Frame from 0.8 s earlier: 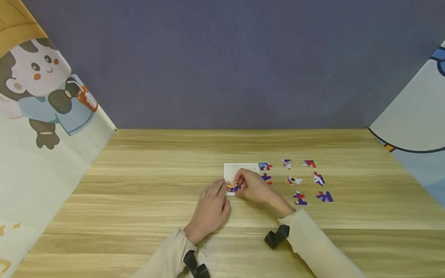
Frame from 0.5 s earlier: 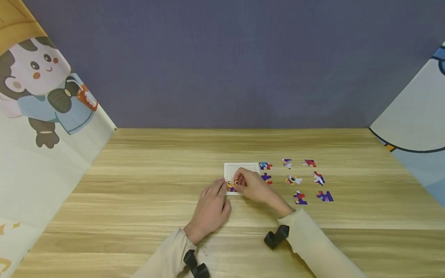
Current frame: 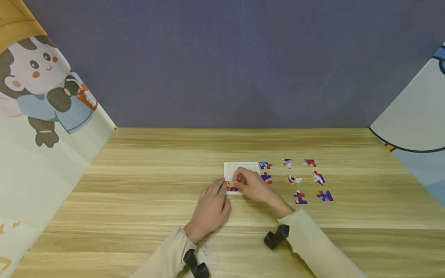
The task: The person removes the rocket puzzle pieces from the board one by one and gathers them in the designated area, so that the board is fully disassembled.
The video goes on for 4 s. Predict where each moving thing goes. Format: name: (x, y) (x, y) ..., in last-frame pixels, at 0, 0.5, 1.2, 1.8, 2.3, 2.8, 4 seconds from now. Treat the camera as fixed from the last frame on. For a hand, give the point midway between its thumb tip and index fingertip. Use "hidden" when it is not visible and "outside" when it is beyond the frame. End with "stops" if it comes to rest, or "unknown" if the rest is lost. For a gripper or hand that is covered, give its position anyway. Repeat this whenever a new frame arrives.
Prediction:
purple and orange puzzle piece: (233, 186) (233, 186) (242, 187) (252, 191) (260, 192) (268, 193) hidden
right hand: (236, 184) (238, 184) (247, 186) (257, 189) (265, 191) (273, 192) unknown

